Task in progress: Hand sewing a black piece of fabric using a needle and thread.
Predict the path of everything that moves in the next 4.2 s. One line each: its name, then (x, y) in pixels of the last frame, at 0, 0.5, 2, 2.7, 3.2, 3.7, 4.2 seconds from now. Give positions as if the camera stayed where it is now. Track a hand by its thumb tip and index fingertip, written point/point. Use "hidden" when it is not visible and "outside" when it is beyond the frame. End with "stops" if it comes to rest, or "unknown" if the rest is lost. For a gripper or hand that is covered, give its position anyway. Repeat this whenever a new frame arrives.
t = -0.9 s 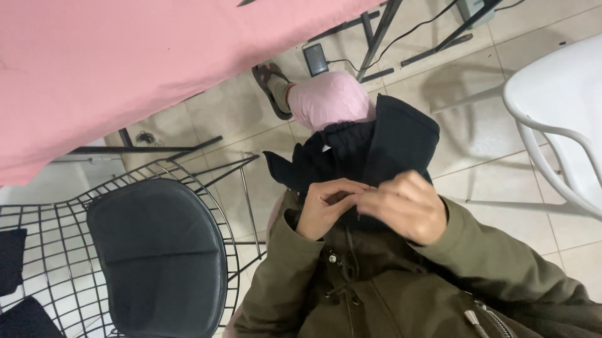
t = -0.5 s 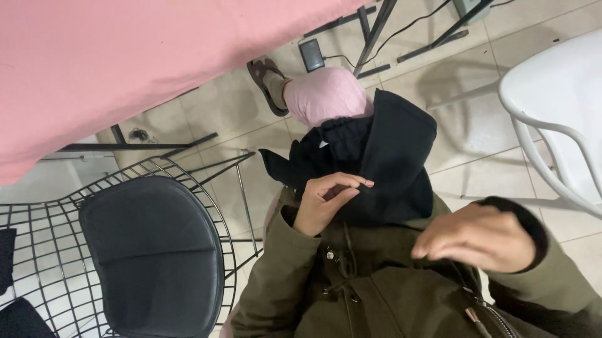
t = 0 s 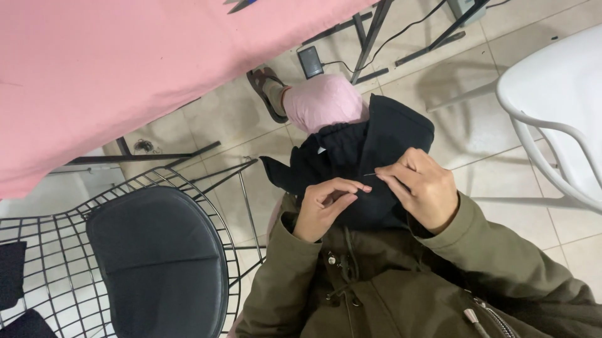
sewing needle with black thread: (371, 175) (381, 164) (424, 135) (395, 160) (389, 157) (383, 154) (376, 151)
left hand: (355, 196)/(358, 193) (356, 196)/(359, 193) (350, 195)/(353, 188) (359, 202)/(358, 194) (360, 199)/(358, 192) (360, 193)/(350, 183) (329, 160)/(326, 161)
right hand: (384, 178)/(383, 171) (389, 175)/(387, 161) (380, 190)/(374, 180) (387, 189)/(390, 193) (390, 182)/(395, 186) (388, 169)/(386, 173) (247, 8)/outside

